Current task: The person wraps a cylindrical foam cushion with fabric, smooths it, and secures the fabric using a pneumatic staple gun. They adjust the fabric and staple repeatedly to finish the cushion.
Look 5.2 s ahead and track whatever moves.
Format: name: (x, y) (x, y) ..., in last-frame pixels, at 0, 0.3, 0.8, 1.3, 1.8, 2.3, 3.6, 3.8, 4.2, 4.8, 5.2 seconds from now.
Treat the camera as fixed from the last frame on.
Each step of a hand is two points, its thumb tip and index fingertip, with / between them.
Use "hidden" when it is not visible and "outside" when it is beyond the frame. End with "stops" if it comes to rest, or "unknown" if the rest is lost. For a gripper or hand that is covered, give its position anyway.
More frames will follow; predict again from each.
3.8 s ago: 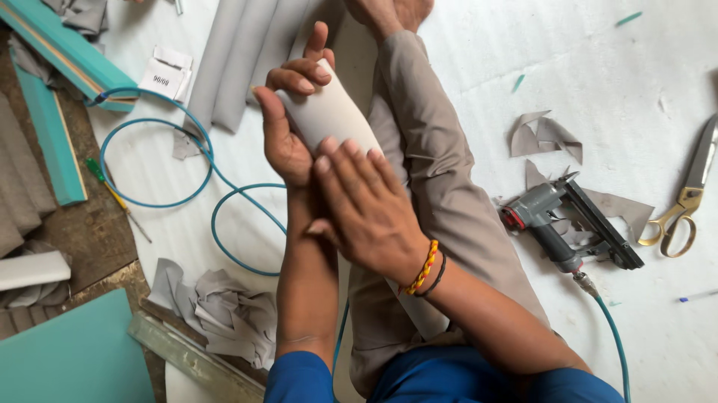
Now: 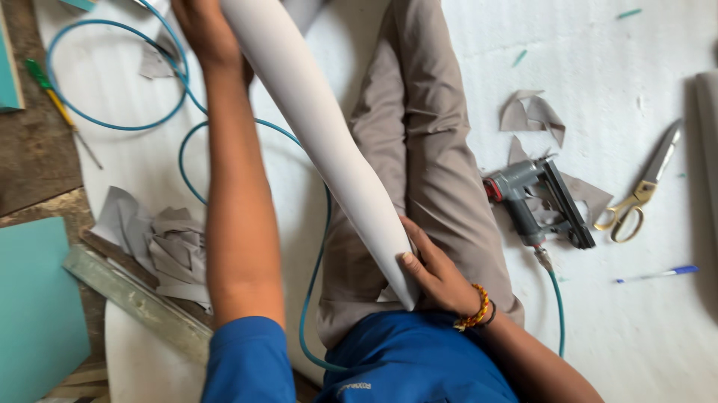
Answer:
gray fabric-covered cushion strip: (325, 140) (325, 167) (358, 194) (389, 220) (386, 214) (386, 215) (388, 196) (383, 199) (387, 189) (394, 199) (450, 207)
right hand: (406, 255)/(399, 219) (393, 222)/(371, 188) (341, 174)/(388, 149) (456, 125)/(442, 132) (440, 113)/(432, 125) (427, 107)/(427, 113) (418, 107)/(419, 102) (423, 110)/(417, 106) (451, 121)/(447, 117) (465, 137)/(466, 133) (485, 210)/(488, 207)

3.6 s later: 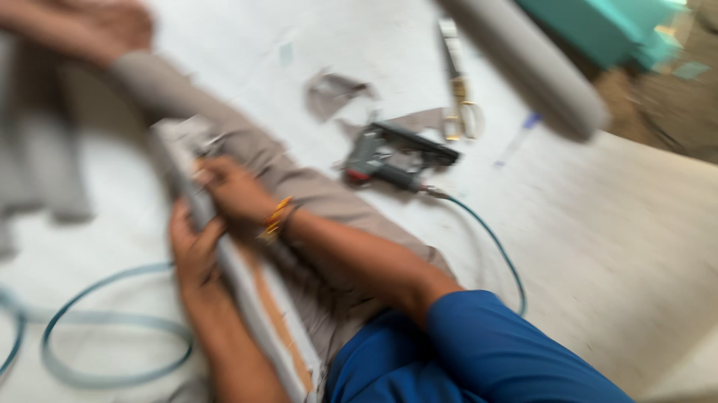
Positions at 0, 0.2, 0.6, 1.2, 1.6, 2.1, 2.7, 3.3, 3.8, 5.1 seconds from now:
gray fabric-covered cushion strip: (241, 266) (237, 275) (227, 271) (253, 262) (315, 217) (273, 235) (203, 267) (230, 268) (222, 269) outside
pneumatic staple gun: (393, 157) (393, 157) (393, 157) (393, 157) (393, 157) (381, 158) (366, 160) (407, 128) (409, 104) (409, 104)
left hand: (222, 219)/(206, 186) (202, 226)/(188, 195) (188, 246)/(180, 198) (221, 224)/(200, 190) (302, 192)/(264, 169) (294, 218)/(252, 182) (185, 234)/(157, 195) (207, 233)/(183, 193) (192, 246)/(172, 206) outside
right hand: (198, 176)/(200, 167) (196, 180)/(191, 178) (213, 181)/(209, 178) (234, 186)/(233, 180) (310, 220)/(310, 216) (339, 203)/(335, 198) (382, 211)/(393, 182) (410, 172)/(423, 146) (339, 219)/(319, 206) (408, 238)/(407, 230)

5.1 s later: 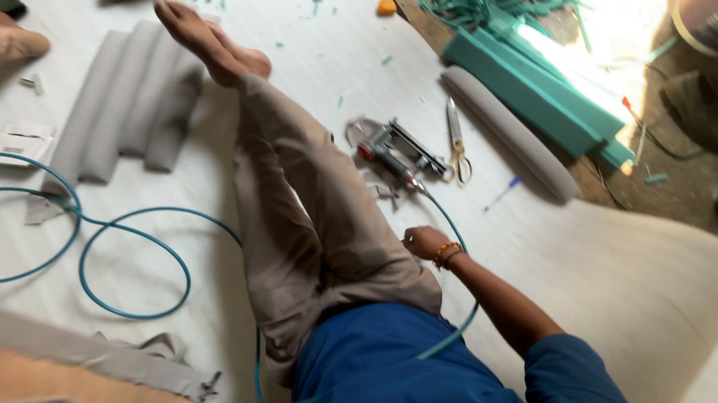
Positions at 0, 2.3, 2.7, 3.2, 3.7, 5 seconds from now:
gray fabric-covered cushion strip: (73, 369) (248, 175) (248, 175) (249, 155) (252, 184) (237, 187)
black and yellow screwdriver: hidden hidden (303, 33) (431, 145) (355, 206) (276, 151)
left hand: (133, 219)/(97, 187) (269, 168)/(266, 181) (257, 143)/(257, 156) (271, 133)/(257, 135) (264, 166)/(247, 159) (261, 156)/(246, 164)

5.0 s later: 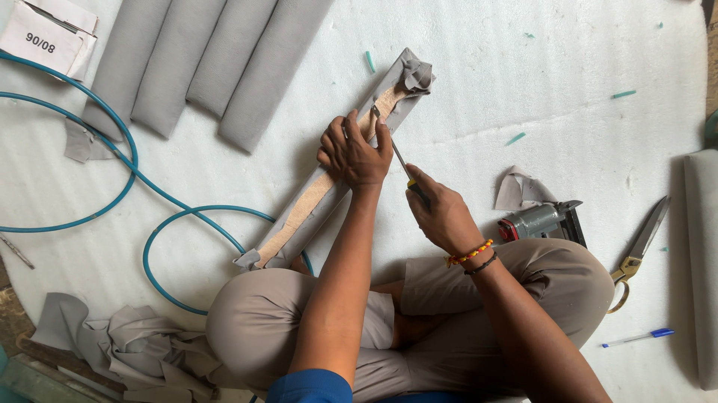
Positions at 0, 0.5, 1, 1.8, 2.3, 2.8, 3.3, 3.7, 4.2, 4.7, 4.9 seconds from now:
right hand: (408, 196)/(409, 165) (408, 195)/(410, 165) (405, 195)/(405, 171) (408, 198)/(407, 171) (409, 196)/(407, 170) (399, 197)/(400, 171) (398, 198)/(399, 170) (395, 194)/(402, 175) (398, 184)/(402, 176) (395, 181)/(404, 173) (397, 178)/(404, 170)

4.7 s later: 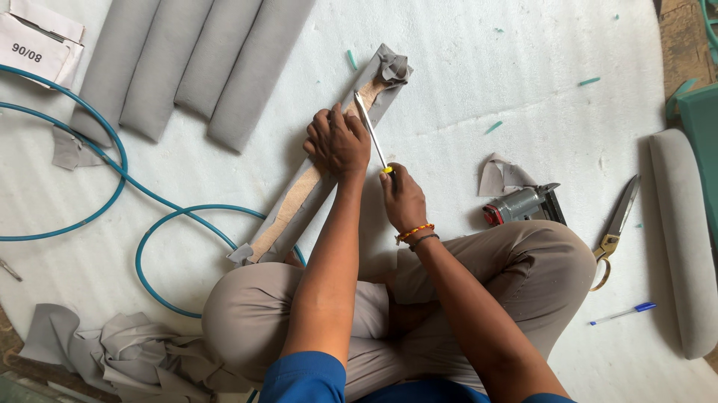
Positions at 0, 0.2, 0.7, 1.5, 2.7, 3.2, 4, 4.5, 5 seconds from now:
gray fabric-covered cushion strip: (319, 162) (319, 163) (317, 156) (320, 102) outside outside (410, 334) (389, 263) (398, 254)
black and yellow screwdriver: (385, 166) (383, 164) (382, 165) (498, 93) (484, 164) stops
left hand: (349, 116)/(340, 109) (349, 115)/(341, 107) (346, 108)/(339, 97) (340, 123)/(302, 93) outside outside (419, 291)/(456, 227) (361, 181)/(403, 136) (383, 199)/(402, 149)
right hand: (381, 174)/(389, 167) (383, 171)/(389, 164) (393, 167)/(377, 174) (483, 120)/(493, 114) outside unknown

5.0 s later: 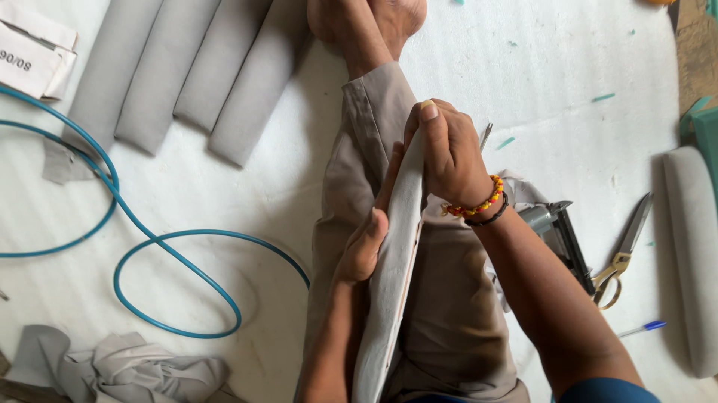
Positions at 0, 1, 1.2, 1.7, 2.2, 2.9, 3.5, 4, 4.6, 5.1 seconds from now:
gray fabric-covered cushion strip: (394, 257) (396, 276) (395, 281) (389, 283) (379, 278) (381, 279) (382, 279) (380, 282) (386, 272) (380, 274)
pneumatic staple gun: (552, 241) (552, 241) (552, 241) (552, 241) (552, 241) (552, 241) (552, 241) (552, 241) (519, 229) (520, 190)
left hand: (378, 202)/(396, 154) (405, 207)/(407, 159) (402, 205)/(407, 159) (400, 200)/(406, 156) (379, 180)/(388, 132) (404, 190)/(406, 139) (409, 187)/(412, 139) (400, 188)/(407, 144) (395, 187)/(407, 145) (394, 190)/(405, 156)
right hand: (435, 102)/(412, 137) (424, 183)/(420, 182) (414, 181)/(411, 194) (416, 172)/(407, 194) (423, 161)/(411, 179) (422, 163)/(405, 174) (422, 158)/(407, 172) (415, 166)/(404, 180) (484, 244)/(514, 238) (514, 230)/(517, 205)

